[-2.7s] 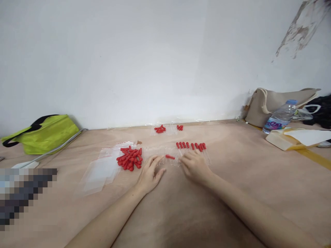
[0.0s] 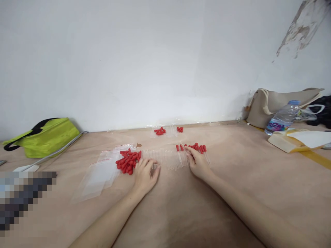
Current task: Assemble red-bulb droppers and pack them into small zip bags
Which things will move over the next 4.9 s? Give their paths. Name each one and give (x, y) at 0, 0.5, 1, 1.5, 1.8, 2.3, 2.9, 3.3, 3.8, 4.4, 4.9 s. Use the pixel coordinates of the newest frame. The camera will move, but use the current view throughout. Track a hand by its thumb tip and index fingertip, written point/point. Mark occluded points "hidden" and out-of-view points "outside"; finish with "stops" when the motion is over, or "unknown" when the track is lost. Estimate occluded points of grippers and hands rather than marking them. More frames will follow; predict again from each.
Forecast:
red rubber bulb: hidden hidden hidden (161, 163) (165, 167) (162, 169) (166, 177) (164, 179) (162, 173) (196, 147) hidden
clear glass dropper tube: (185, 152) (181, 158) (178, 160) (180, 158) (176, 163) (173, 169) (174, 175) (173, 177) (170, 172) hidden hidden
left hand: (157, 166)/(157, 164) (142, 162)/(140, 157) (143, 161)/(141, 164) (158, 165)/(163, 161) (163, 171)/(166, 168) (166, 171)/(168, 168) (167, 179)/(171, 178) (168, 180)/(169, 180) (164, 175)/(167, 170) (163, 176)/(167, 172) (163, 175)/(165, 174)
right hand: (188, 154)/(184, 149) (185, 163)/(184, 164) (184, 164)/(183, 167) (185, 163)/(181, 161) (180, 168)/(174, 163) (178, 171)/(171, 164) (180, 174)/(175, 176) (179, 176)/(175, 179) (175, 173)/(172, 173) (197, 151)/(196, 151) (192, 155)/(192, 155)

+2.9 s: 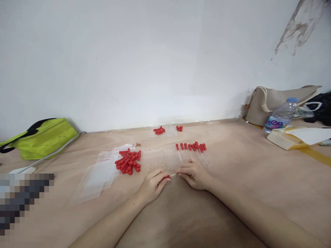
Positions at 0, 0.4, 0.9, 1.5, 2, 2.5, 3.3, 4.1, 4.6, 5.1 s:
red rubber bulb: (166, 177) (165, 178) (163, 173) (196, 146) hidden hidden hidden hidden hidden hidden
red rubber bulb: hidden hidden hidden hidden hidden hidden (145, 157) (162, 166) (163, 168) (165, 175)
clear glass dropper tube: hidden hidden hidden hidden hidden hidden (177, 162) (173, 165) (173, 166) (173, 172)
left hand: (168, 179)/(171, 177) (169, 180)/(170, 179) (165, 175)/(167, 170) (164, 176)/(167, 171) (163, 175)/(165, 173) (138, 155)/(134, 156) (149, 155)/(150, 151) (163, 168)/(166, 165) (164, 169)/(167, 168) (167, 175)/(169, 177)
right hand: (181, 174)/(176, 175) (180, 176)/(176, 178) (175, 172)/(173, 173) (197, 150)/(196, 150) (192, 154)/(192, 154) (192, 153)/(194, 155) (187, 166)/(179, 163) (180, 168)/(175, 166) (179, 168)/(175, 167) (184, 171)/(174, 171)

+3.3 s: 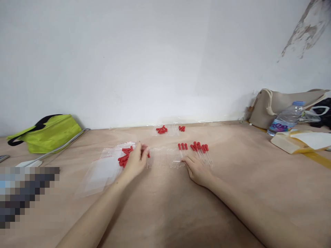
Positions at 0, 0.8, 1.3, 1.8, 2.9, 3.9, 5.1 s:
red rubber bulb: (148, 154) (164, 164) (165, 166) (167, 173) (166, 176) (189, 146) hidden
clear glass dropper tube: (179, 161) (175, 164) (175, 164) (175, 171) (174, 175) hidden hidden
left hand: (152, 153)/(153, 149) (165, 166)/(168, 163) (167, 167)/(169, 167) (169, 173)/(171, 175) (172, 177)/(173, 176) (169, 173)/(171, 173) (141, 160)/(142, 164)
right hand: (189, 165)/(181, 162) (182, 166)/(177, 165) (181, 166)/(177, 165) (185, 170)/(176, 169) (182, 175)/(178, 177) (190, 152)/(190, 153) (200, 151)/(199, 153)

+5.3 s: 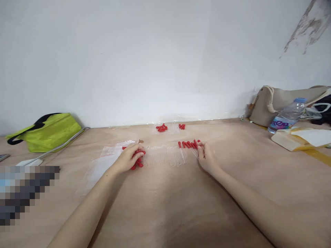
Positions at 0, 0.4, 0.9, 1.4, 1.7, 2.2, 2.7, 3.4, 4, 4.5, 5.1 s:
red rubber bulb: (142, 152) (161, 159) (163, 163) (164, 165) (164, 167) (163, 168) (165, 165) (191, 145) hidden hidden hidden
clear glass dropper tube: (197, 146) (185, 154) (174, 162) (174, 165) (174, 167) (173, 167) (173, 164) hidden hidden hidden hidden
left hand: (143, 153)/(144, 154) (159, 158)/(160, 156) (166, 165)/(165, 160) (167, 167)/(168, 164) (168, 168)/(169, 168) (168, 169)/(169, 168) (168, 167)/(170, 166) (163, 163)/(164, 158) (163, 164)/(165, 162) (147, 153)/(146, 154) (141, 156)/(133, 156)
right hand: (199, 147)/(198, 145) (188, 157)/(184, 156) (181, 165)/(176, 163) (180, 167)/(175, 166) (180, 168)/(174, 167) (180, 167)/(175, 168) (177, 166)/(173, 166) (192, 151)/(191, 149) (197, 150)/(196, 149) (185, 149)/(186, 152) (186, 151)/(188, 154)

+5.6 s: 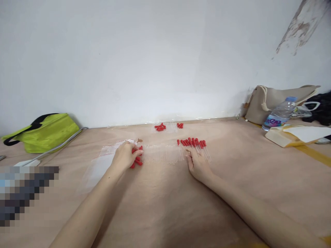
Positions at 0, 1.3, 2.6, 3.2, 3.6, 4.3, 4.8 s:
red rubber bulb: (134, 150) (166, 164) (166, 172) (189, 144) (192, 144) hidden hidden
clear glass dropper tube: (185, 149) (174, 164) (174, 170) hidden hidden hidden hidden
left hand: (143, 151)/(140, 154) (169, 167)/(171, 167) (172, 172)/(173, 173) (166, 167)/(167, 159) (167, 169)/(169, 167) (167, 169)/(168, 169) (144, 160)/(143, 159)
right hand: (188, 157)/(185, 153) (180, 166)/(175, 165) (180, 170)/(177, 172) (191, 148)/(190, 146) (190, 147)/(191, 147) (184, 149)/(185, 151) (184, 147)/(185, 151)

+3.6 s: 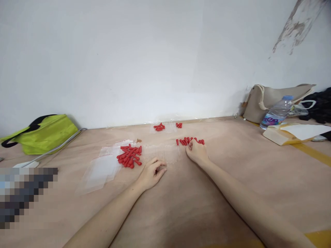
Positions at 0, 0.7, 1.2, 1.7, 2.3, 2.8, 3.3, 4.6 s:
red rubber bulb: hidden hidden (137, 157) (143, 158) (161, 162) (162, 164) (164, 168) (163, 168)
clear glass dropper tube: hidden hidden hidden (186, 144) (174, 159) (172, 162) (173, 166) (172, 168)
left hand: (166, 168)/(168, 166) (166, 168)/(167, 169) (143, 160)/(142, 159) (147, 160)/(147, 159) (165, 164)/(162, 158) (166, 166)/(168, 164) (167, 169)/(170, 170) (170, 171)/(171, 169)
right hand: (189, 147)/(190, 146) (182, 149)/(184, 151) (183, 147)/(184, 151) (189, 148)/(189, 150) (181, 162)/(178, 162) (179, 164)/(175, 163) (179, 166)/(174, 165) (175, 169)/(175, 170)

